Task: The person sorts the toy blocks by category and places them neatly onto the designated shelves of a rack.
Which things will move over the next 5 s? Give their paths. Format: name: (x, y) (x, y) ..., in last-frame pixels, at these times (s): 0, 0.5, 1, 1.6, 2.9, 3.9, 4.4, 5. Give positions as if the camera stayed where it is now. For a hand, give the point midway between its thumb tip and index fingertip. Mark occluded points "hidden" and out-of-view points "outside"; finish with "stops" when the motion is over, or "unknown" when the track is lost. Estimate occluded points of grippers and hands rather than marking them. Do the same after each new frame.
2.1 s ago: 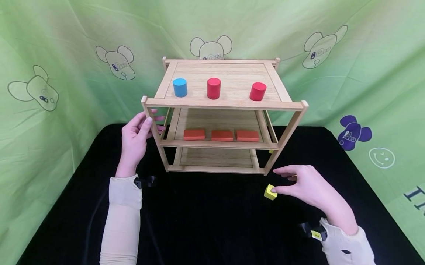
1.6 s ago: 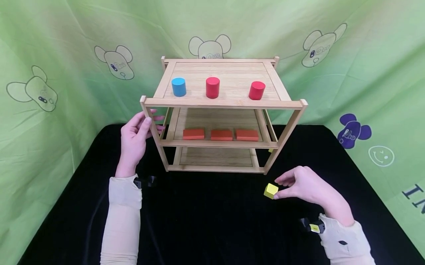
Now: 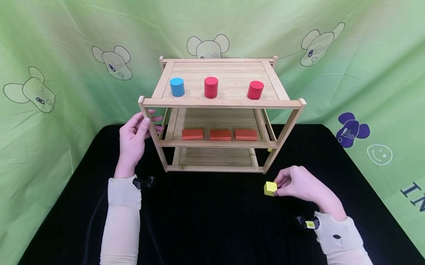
yellow cube block: (270, 188) (269, 185) (266, 182) (262, 182) (252, 180) (240, 173) (228, 172) (215, 174)
right hand: (285, 190) (285, 187) (282, 184) (277, 186) (268, 183) (255, 176) (243, 174) (230, 176)

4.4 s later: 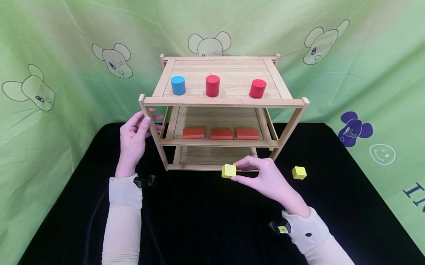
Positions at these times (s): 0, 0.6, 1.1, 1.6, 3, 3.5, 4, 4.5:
yellow cube block: (229, 172) (216, 174) (208, 174) (202, 171) (190, 170) (189, 166) (189, 162) (189, 159)
right hand: (244, 174) (231, 175) (222, 176) (217, 172) (203, 170) (202, 166) (202, 163) (202, 160)

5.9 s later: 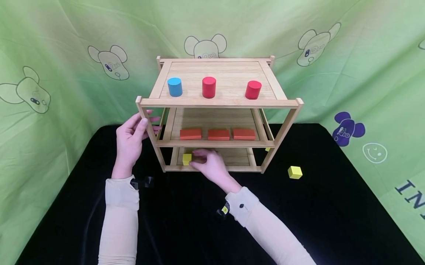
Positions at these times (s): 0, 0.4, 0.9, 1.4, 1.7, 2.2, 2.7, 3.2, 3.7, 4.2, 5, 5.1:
right hand: (203, 158) (205, 161) (207, 167) (211, 168) (217, 169) (229, 167) (241, 165) (258, 161) (277, 154) (300, 149) (326, 142) (326, 142)

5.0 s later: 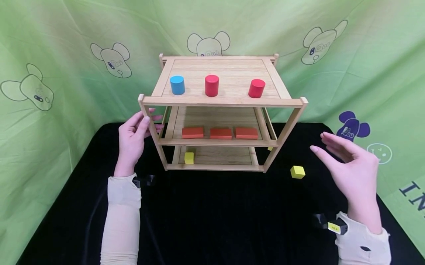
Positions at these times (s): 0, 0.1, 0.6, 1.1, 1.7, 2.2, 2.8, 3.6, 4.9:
right hand: (330, 142) (330, 142) (327, 145) (322, 149) (317, 156) (313, 162) (311, 166) (311, 170) (313, 166)

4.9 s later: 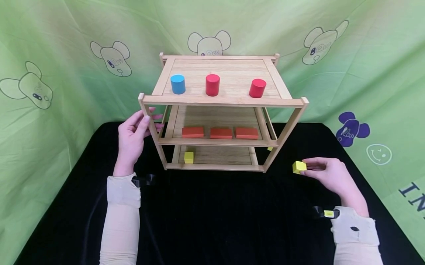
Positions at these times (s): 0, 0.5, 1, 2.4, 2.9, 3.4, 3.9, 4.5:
yellow cube block: (299, 168) (300, 166) (301, 163) (301, 158) stops

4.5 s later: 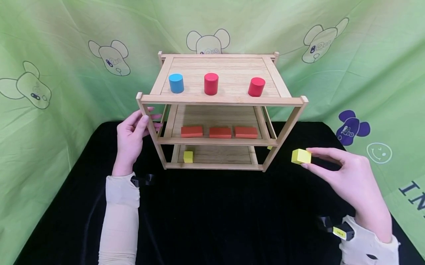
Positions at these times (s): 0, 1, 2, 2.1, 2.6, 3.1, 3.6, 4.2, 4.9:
yellow cube block: (301, 157) (299, 159) (291, 162) (290, 162) (283, 165) (277, 166) (270, 169) (260, 173) (251, 177)
right hand: (317, 159) (316, 161) (308, 165) (307, 165) (299, 167) (293, 168) (286, 171) (274, 174) (265, 177)

